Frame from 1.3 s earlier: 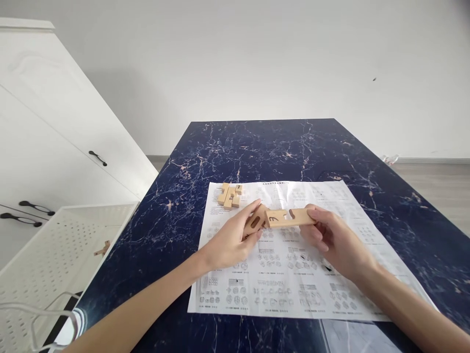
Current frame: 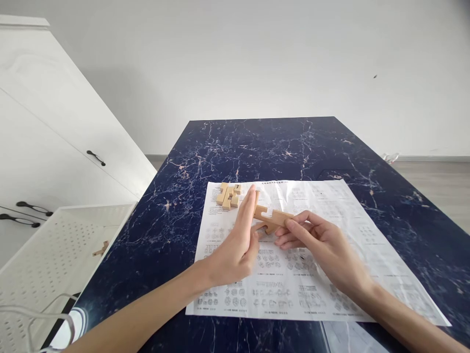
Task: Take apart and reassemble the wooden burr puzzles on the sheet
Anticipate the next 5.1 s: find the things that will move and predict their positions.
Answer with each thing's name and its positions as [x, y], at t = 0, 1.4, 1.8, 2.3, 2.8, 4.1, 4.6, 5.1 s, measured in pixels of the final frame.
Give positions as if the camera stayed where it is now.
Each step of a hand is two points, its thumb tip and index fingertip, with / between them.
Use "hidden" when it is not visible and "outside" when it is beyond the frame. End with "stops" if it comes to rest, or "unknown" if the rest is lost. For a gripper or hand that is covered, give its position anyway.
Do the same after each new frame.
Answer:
flat notched wooden piece marked 3: [273, 217] [266, 214] [268, 215] [254, 210] [257, 212] [259, 211] [265, 211] [269, 213]
flat wooden piece with oval slot: [254, 204] [278, 220] [281, 222] [254, 203] [264, 215] [266, 219] [259, 219] [261, 229]
flat wooden piece with side notch: [267, 227] hidden hidden [257, 233] [284, 224] [289, 205] [286, 225] [289, 228]
left hand: [259, 234]/[255, 188] [269, 233]/[283, 215] [265, 233]/[282, 213] [246, 211]/[259, 206] [253, 217]/[259, 213] [269, 240]/[265, 217] [276, 248]/[270, 218] [273, 239]/[277, 226]
right hand: [289, 219]/[286, 230] [273, 244]/[274, 243] [274, 246]/[275, 245] [279, 239]/[270, 227] [281, 229]/[277, 219] [301, 204]/[295, 204] [295, 219]/[291, 221] [292, 219]/[285, 225]

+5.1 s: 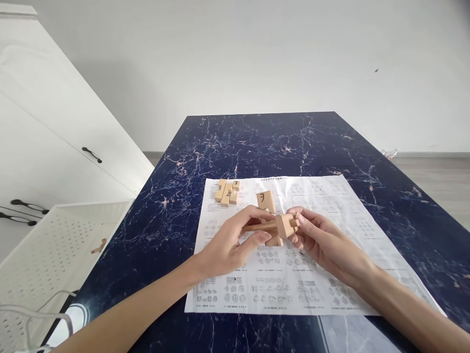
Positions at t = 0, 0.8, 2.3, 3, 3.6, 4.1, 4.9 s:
flat notched wooden piece marked 3: [268, 210] [271, 215] [331, 181] [333, 189] stops
flat wooden piece with oval slot: [260, 227] [263, 229] [340, 184] [336, 187] stops
flat wooden piece with side notch: [288, 225] [280, 235] [329, 185] [334, 186] stops
notched wooden block marked 1: [220, 189] [220, 189] [220, 189] [220, 189] [242, 198] [251, 216] [245, 198]
notched wooden block marked 3: [234, 191] [234, 191] [234, 191] [234, 191] [252, 201] [265, 222] [279, 212]
notched wooden block marked 2: [227, 194] [227, 194] [227, 194] [227, 194] [244, 203] [256, 216] [258, 221]
left hand: [272, 236]/[275, 223] [268, 233]/[278, 232] [269, 225]/[266, 214] [259, 220]/[259, 217] [250, 216]/[246, 189] [257, 232]/[265, 206] [243, 197]/[244, 193]
right hand: [292, 215]/[284, 222] [283, 223]/[279, 227] [323, 189]/[322, 186] [275, 244]/[272, 249] [273, 246]/[268, 253] [278, 236]/[271, 231] [285, 217]/[284, 221]

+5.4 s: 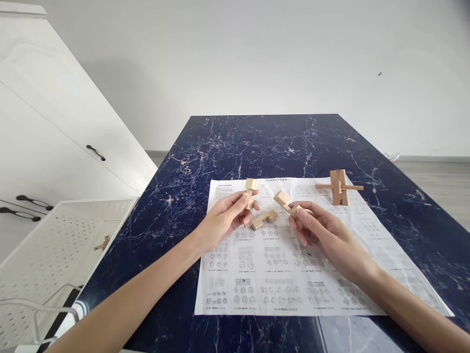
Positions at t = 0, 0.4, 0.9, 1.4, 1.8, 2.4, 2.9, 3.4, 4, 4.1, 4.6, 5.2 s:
notched wooden block marked 1: [249, 199] [260, 208] [268, 239] [275, 229] [265, 219] [278, 239] [278, 232] [279, 239] [280, 243] [274, 234] [247, 199] [255, 206]
notched wooden block marked 3: [287, 205] [283, 214] [291, 255] [286, 253] [291, 238] [279, 233] [279, 231] [278, 232] [282, 231] [275, 220] [244, 195] [253, 202]
notched wooden block marked 2: [264, 219] [264, 219] [264, 219] [264, 219] [264, 219] [264, 219] [264, 219] [264, 219] [264, 219] [264, 219] [264, 219] [281, 230]
left hand: [253, 196]/[261, 198] [259, 205]/[273, 220] [273, 227]/[279, 239] [271, 218]/[275, 227] [266, 207]/[277, 221] [280, 237]/[294, 215] [289, 254]/[285, 209] [284, 242]/[288, 222] [281, 228]/[284, 216] [273, 215]/[282, 214] [261, 204]/[256, 200] [271, 220]/[262, 198]
right hand: [297, 210]/[288, 216] [293, 217]/[285, 218] [307, 238]/[288, 242] [297, 240]/[283, 242] [305, 224]/[290, 229] [293, 225]/[290, 234] [289, 232]/[290, 232] [287, 229]/[293, 238] [291, 219]/[296, 244] [295, 218]/[291, 231] [277, 240]/[269, 213] [283, 226]/[271, 222]

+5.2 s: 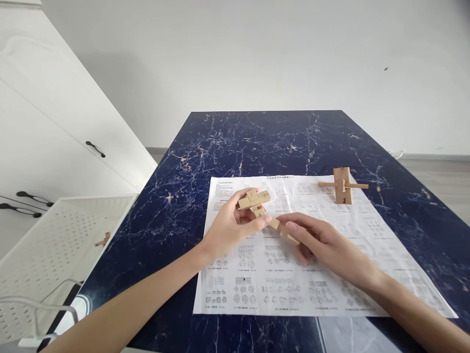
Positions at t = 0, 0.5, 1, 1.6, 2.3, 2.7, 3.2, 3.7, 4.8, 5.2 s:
notched wooden block marked 1: [256, 204] [272, 226] [274, 235] [281, 245] [279, 245] [283, 255] [293, 199] [326, 201] stops
notched wooden block marked 3: [254, 200] [271, 219] [272, 227] [277, 234] [276, 230] [281, 245] [293, 198] [331, 199] stops
notched wooden block marked 2: [283, 229] [291, 233] [287, 238] [287, 241] [278, 237] [284, 257] [296, 204] [324, 196] stops
left hand: [272, 219]/[263, 196] [285, 251]/[281, 207] [289, 260]/[280, 215] [288, 269]/[287, 221] [288, 271]/[287, 221] [288, 281]/[296, 233] [281, 238]/[274, 193] [279, 238]/[278, 217] [271, 243]/[276, 240] [272, 242]/[276, 239]
right hand: [284, 224]/[271, 221] [296, 224]/[272, 207] [286, 237]/[266, 221] [286, 236]/[265, 229] [292, 234]/[280, 224] [290, 249]/[300, 264] [302, 206]/[293, 221] [291, 227]/[282, 232] [277, 254]/[278, 264] [277, 254]/[278, 264]

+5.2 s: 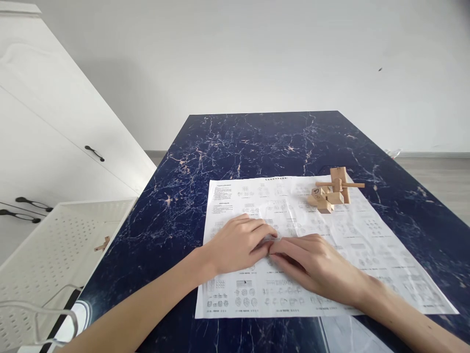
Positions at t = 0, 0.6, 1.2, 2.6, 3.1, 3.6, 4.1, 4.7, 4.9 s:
flat notched wooden piece marked 3: [339, 184] [339, 184] [339, 184] [339, 184] [338, 182] [355, 178] [320, 194] [274, 241] [272, 244]
flat wooden piece with oval slot: [343, 184] [343, 184] [343, 184] [343, 184] [338, 186] [347, 172] [321, 186] [277, 228] [276, 231]
flat wooden piece with side notch: [341, 183] [341, 183] [341, 183] [341, 183] [338, 183] [360, 169] [321, 180] [266, 228] [265, 230]
left hand: [271, 243]/[276, 240] [272, 244]/[276, 241] [272, 244]/[276, 241] [274, 243]/[276, 240] [273, 243]/[277, 240] [273, 243]/[277, 240] [278, 243]/[273, 214] [282, 271]/[274, 208] [279, 273]/[273, 213]
right hand: [276, 255]/[277, 265] [277, 256]/[280, 267] [277, 255]/[281, 267] [338, 192]/[335, 190] [345, 180]/[345, 174] [372, 169]/[366, 173] [329, 191]/[326, 192] [289, 231]/[283, 229] [289, 232]/[285, 234]

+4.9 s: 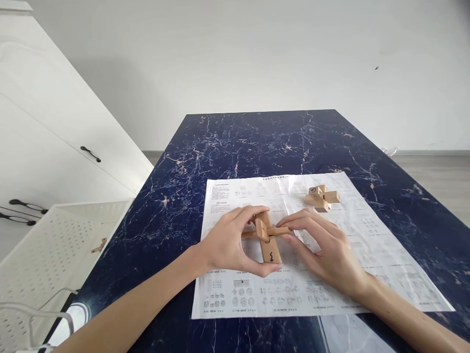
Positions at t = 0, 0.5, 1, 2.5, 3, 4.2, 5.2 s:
flat notched wooden piece marked 3: [269, 244] [270, 245] [270, 247] [272, 250] [271, 245] [251, 212] [275, 263]
flat wooden piece with oval slot: [271, 231] [273, 233] [272, 240] [270, 238] [270, 228] [242, 205] [274, 231]
flat wooden piece with side notch: [262, 230] [263, 233] [264, 241] [265, 236] [262, 226] [281, 202] hidden
left hand: [276, 274]/[270, 213] [279, 275]/[275, 213] [280, 277]/[276, 214] [282, 287]/[277, 217] [284, 283]/[274, 210] [268, 234]/[248, 187] [283, 299]/[284, 214]
right hand: [286, 232]/[282, 234] [288, 237]/[284, 239] [289, 241]/[284, 242] [289, 236]/[287, 237] [285, 237]/[281, 222] [287, 220]/[288, 216] [291, 230]/[293, 233]

